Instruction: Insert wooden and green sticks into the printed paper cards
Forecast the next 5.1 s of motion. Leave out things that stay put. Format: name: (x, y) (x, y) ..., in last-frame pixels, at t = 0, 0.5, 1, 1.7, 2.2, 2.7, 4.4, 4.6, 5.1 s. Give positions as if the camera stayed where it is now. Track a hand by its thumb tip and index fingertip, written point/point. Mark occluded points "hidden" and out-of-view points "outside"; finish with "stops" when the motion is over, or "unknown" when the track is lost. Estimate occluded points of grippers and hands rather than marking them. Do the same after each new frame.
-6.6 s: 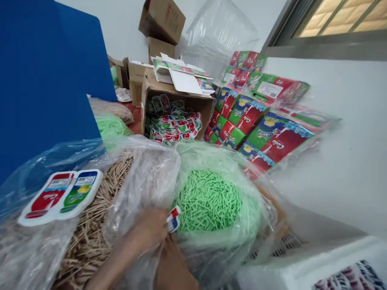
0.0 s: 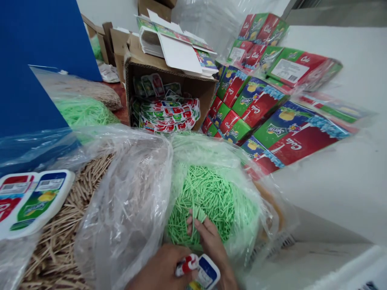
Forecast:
red and green printed card: (200, 271) (184, 268) (183, 267) hidden hidden (111, 283) (132, 278) (127, 286) outside
bunch of green sticks: (197, 214) (193, 217) (191, 217) (200, 223) (198, 230) (169, 246) (169, 244) hidden hidden
left hand: (193, 268)/(188, 278) (186, 264)/(176, 278) (185, 262)/(183, 272) unknown
right hand: (195, 219)/(189, 215) (189, 215)/(187, 220) (187, 215)/(186, 219) (197, 224)/(189, 218) (193, 232)/(185, 225) (164, 251)/(155, 243) (171, 251)/(164, 230) (168, 262)/(161, 237) (133, 286)/(137, 257)

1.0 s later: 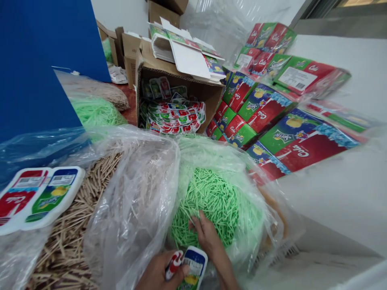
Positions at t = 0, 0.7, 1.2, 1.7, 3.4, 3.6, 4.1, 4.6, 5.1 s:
red and green printed card: (187, 268) hidden hidden (129, 272) (147, 265) (144, 271) (129, 289) (70, 276) (71, 165)
bunch of green sticks: (195, 219) (204, 225) (202, 232) (175, 247) (175, 244) hidden hidden hidden hidden
right hand: (191, 216)/(189, 221) (201, 226)/(193, 220) (197, 234)/(190, 226) (170, 251)/(161, 242) (177, 250)/(170, 231) (174, 261)/(167, 237) (140, 284)/(143, 255) (86, 271)/(96, 250) (93, 161)/(96, 165)

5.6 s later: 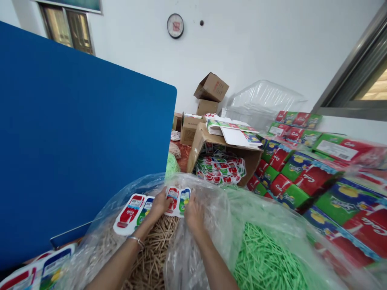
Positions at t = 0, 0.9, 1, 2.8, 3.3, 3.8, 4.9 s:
red and green printed card: (135, 214) (132, 214) (128, 218) outside outside outside outside
left hand: (173, 195)/(171, 190) (125, 201)/(123, 203) (122, 204)/(121, 208) outside/(92, 273) outside (145, 289)/(153, 289) outside
right hand: (189, 204)/(189, 197) (185, 263)/(176, 255) (184, 266)/(176, 256) outside outside unknown

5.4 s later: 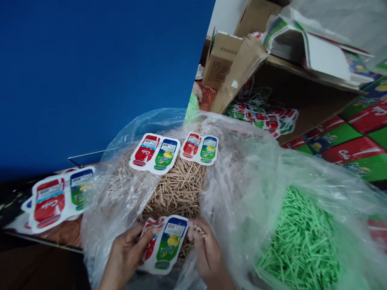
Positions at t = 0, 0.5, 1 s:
red and green printed card: (163, 243) (171, 257) (171, 266)
bunch of wooden sticks: (199, 231) (189, 220) (191, 224)
left hand: (160, 227)/(156, 234) (175, 241)/(176, 240) (175, 247)/(182, 235)
right hand: (196, 233)/(188, 224) (189, 213)/(179, 219) (187, 227)/(171, 231)

